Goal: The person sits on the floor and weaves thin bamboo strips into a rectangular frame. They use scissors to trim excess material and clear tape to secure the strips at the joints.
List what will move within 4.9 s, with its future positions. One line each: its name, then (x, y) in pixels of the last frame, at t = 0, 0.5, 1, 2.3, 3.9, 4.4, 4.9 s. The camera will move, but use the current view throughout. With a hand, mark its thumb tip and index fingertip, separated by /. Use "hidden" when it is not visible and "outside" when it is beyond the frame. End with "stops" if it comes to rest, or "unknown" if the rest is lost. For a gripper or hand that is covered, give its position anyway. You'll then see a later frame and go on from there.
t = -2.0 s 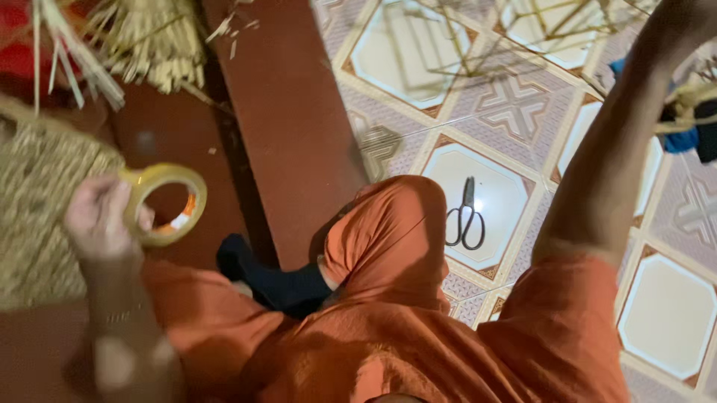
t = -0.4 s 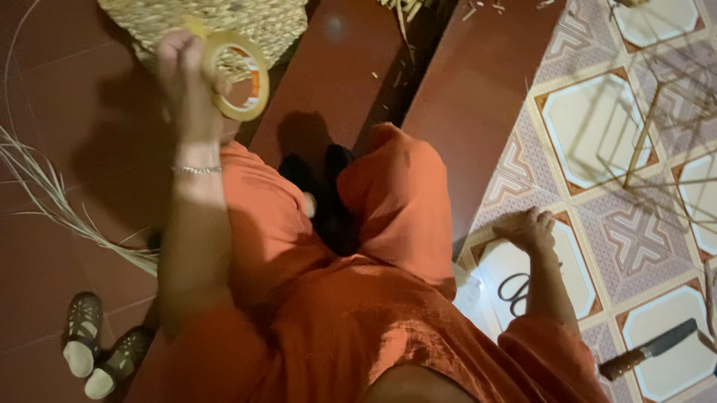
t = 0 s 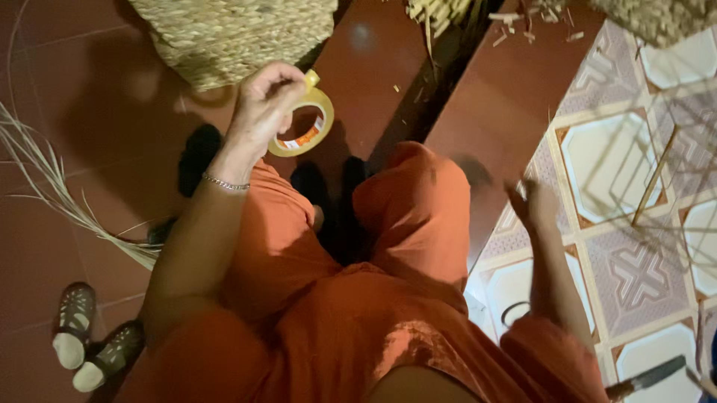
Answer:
roll of clear tape: (299, 121) (324, 158) (320, 155) (310, 157) (252, 139) (254, 150) (261, 143)
left hand: (302, 86)/(304, 85) (331, 130)/(333, 130) (325, 133)/(333, 129) (326, 133)/(328, 134) (249, 154)/(251, 139) (245, 158)/(255, 138) (250, 145)/(256, 134)
right hand: (502, 182)/(520, 171) (356, 136)/(337, 108) (353, 134)/(356, 123) (354, 142)/(333, 120) unknown

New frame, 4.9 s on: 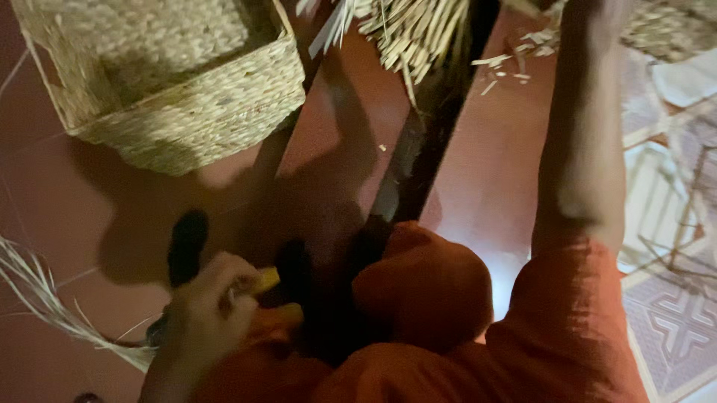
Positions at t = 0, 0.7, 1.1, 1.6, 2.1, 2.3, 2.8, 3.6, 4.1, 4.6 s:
roll of clear tape: (258, 282) (272, 219) (301, 217) (404, 238) (508, 319) (510, 327) (708, 342) (665, 319) stops
yellow rectangular basket frame: hidden outside (636, 264) (635, 274) (635, 274) (635, 274) (635, 274) (579, 238) (540, 214) (545, 196)
bundle of thin pale strips: hidden (589, 216) (579, 247) (593, 272) (593, 272) (593, 272) (593, 272) (593, 272) (552, 273) (564, 256)
left hand: (245, 287)/(250, 274) (238, 184)/(248, 172) (278, 178)/(287, 171) (367, 207)/(389, 188) (468, 269)/(505, 214) (469, 280)/(509, 223) (457, 230)/(470, 206) (449, 175)/(448, 164) (422, 221)/(421, 228) (433, 178)/(428, 178)
right hand: outside outside (712, 266)/(685, 280) (678, 278)/(683, 274) (515, 300)/(556, 276) (479, 308)/(513, 278) (704, 348)/(705, 342) (676, 305)/(663, 294) (657, 259)/(655, 246) (662, 254)/(662, 240)

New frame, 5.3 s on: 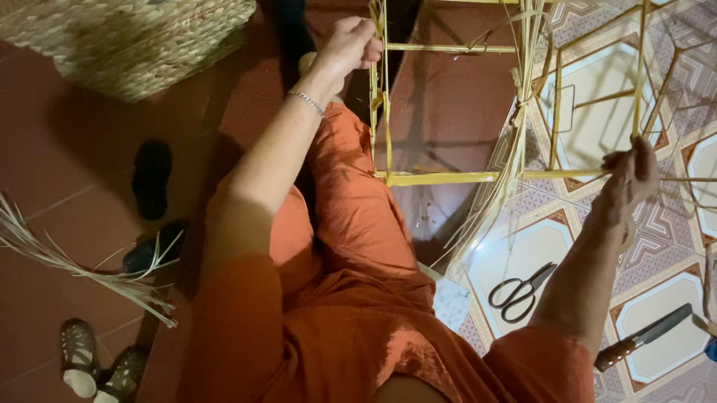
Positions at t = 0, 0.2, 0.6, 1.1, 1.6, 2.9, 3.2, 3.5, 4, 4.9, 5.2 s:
yellow rectangular basket frame: (507, 90) (509, 85) (508, 113) (514, 121) (508, 121) (506, 129) (512, 123) (522, 117) (502, 113) (475, 58) (469, 61)
bundle of thin pale strips: (520, 118) (529, 103) (532, 118) (545, 131) (605, 128) (640, 163) (664, 161) (685, 168) (649, 171) (581, 125) (563, 121)
pale straw tie strip: (521, 106) (530, 99) (532, 112) (544, 122) hidden hidden hidden hidden hidden hidden hidden
left hand: (374, 21)/(378, 36) (374, 22)/(382, 25) (385, 80)/(381, 82) (374, 95)/(378, 68) (404, 114)/(403, 100) (407, 118)/(420, 105) (430, 140)/(441, 135) (436, 139)/(431, 139) (434, 122)/(413, 119) (447, 141)/(442, 140) (437, 137)/(428, 139)
right hand: (634, 148)/(634, 134) (637, 131)/(644, 108) (629, 103)/(631, 89) (410, 166)/(424, 141) (455, 157)/(463, 153) (437, 161)/(456, 157) (448, 150)/(462, 155) (447, 149)/(459, 159) (555, 169)/(554, 168) (471, 125)/(472, 112) (478, 123)/(480, 118)

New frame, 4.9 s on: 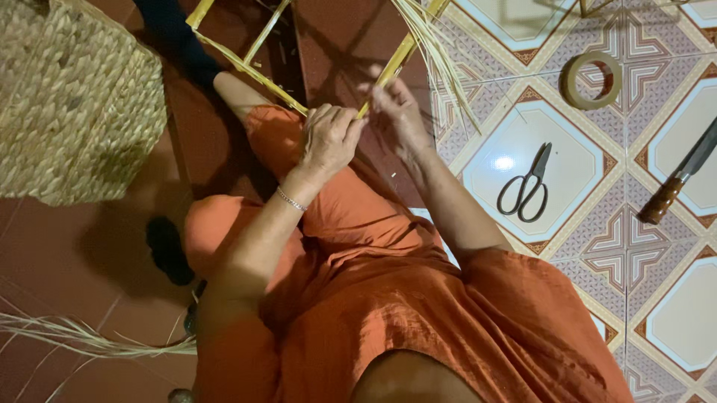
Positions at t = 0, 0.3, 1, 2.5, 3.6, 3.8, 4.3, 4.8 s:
yellow rectangular basket frame: (319, 39) (321, 41) (353, 50) (379, 68) (354, 76) stops
black scissors: (529, 185) (529, 185) (529, 185) (529, 185) (485, 138) (420, 133) (397, 109) (393, 104)
bundle of thin pale strips: (435, 50) (424, 55) (408, 78) (398, 90) (396, 77) stops
short yellow strip piece: hidden hidden hidden (362, 100) (364, 105) (361, 107) (358, 111) (358, 115)
left hand: (361, 119)/(356, 120) (351, 119)/(344, 125) (357, 103)/(355, 102) (351, 111)/(351, 111) (352, 124)/(349, 125) stops
right hand: (377, 91)/(373, 77) (384, 84)/(384, 78) (359, 140)/(351, 139) (480, 111)/(481, 98) (507, 163)/(474, 131) (428, 157)/(415, 124) (398, 126)/(402, 105) (399, 114)/(397, 100)

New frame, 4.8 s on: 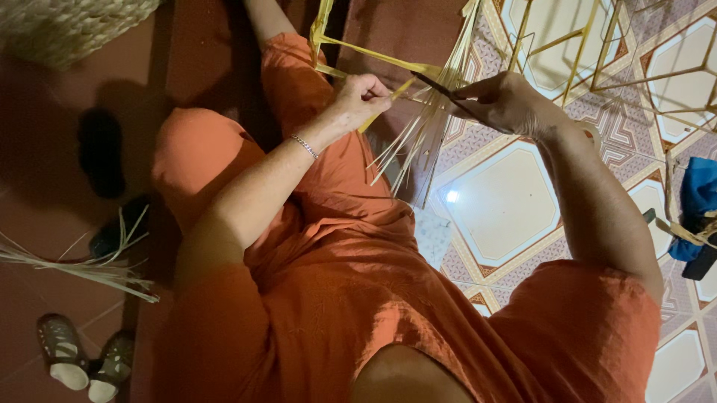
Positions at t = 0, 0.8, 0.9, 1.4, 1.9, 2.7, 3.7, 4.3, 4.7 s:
yellow rectangular basket frame: (454, 47) (454, 47) (454, 47) (478, 60) (481, 46) (489, 26) (502, 22) stops
black scissors: (456, 100) (502, 157) (515, 172) (493, 210) (526, 176) stops
bundle of thin pale strips: (454, 65) (454, 65) (454, 65) (454, 65) (454, 65) (460, 57) (454, 57) (460, 53) (467, 56)
short yellow strip piece: (394, 95) (271, 87) (269, 72) outside stops
pale straw tie strip: hidden hidden hidden hidden (490, 11) (483, 9) (471, 2) outside (357, 16)
left hand: (390, 104)/(384, 102) (256, 58)/(256, 60) (232, 45)/(234, 38) (417, 74)/(424, 74) (433, 67)/(428, 77) (431, 73)/(425, 78) outside outside unknown
right hand: (454, 111)/(451, 97) (508, 183)/(494, 150) (510, 185)/(508, 166) (485, 219)/(499, 210) (491, 98)/(495, 88) (523, 100)/(530, 95) (462, 29)/(467, 27) (462, 35)/(470, 29) (469, 30)/(471, 26)

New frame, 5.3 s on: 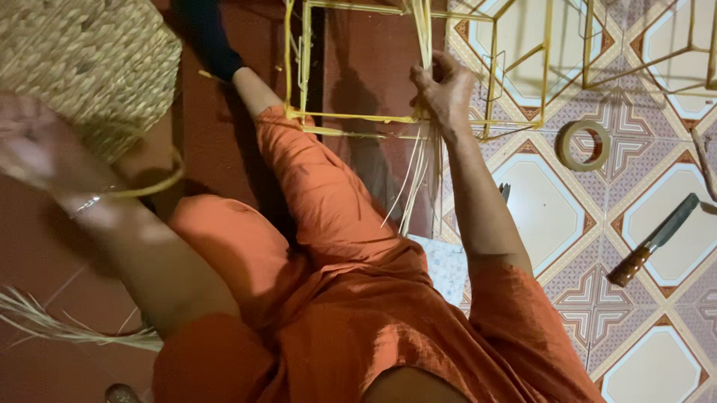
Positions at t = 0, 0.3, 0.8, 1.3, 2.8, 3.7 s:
bundle of thin pale strips: (427, 90) (441, 87) (466, 64) (450, 85) (604, 187) (554, 179)
pale straw tie strip: (157, 185) (152, 124) (186, 112) (201, 135) (323, 165) (321, 159)
left hand: (49, 50)/(49, 40) (75, 72)/(64, 70) (112, 89)/(106, 75) (148, 89)/(153, 84) (329, 112)/(330, 103) (270, 90)/(295, 95)
right hand: (421, 69)/(423, 57) (436, 64)/(440, 48) (458, 46)/(462, 50) (443, 67)/(441, 76) (588, 181)/(582, 173) (454, 166)/(457, 150)

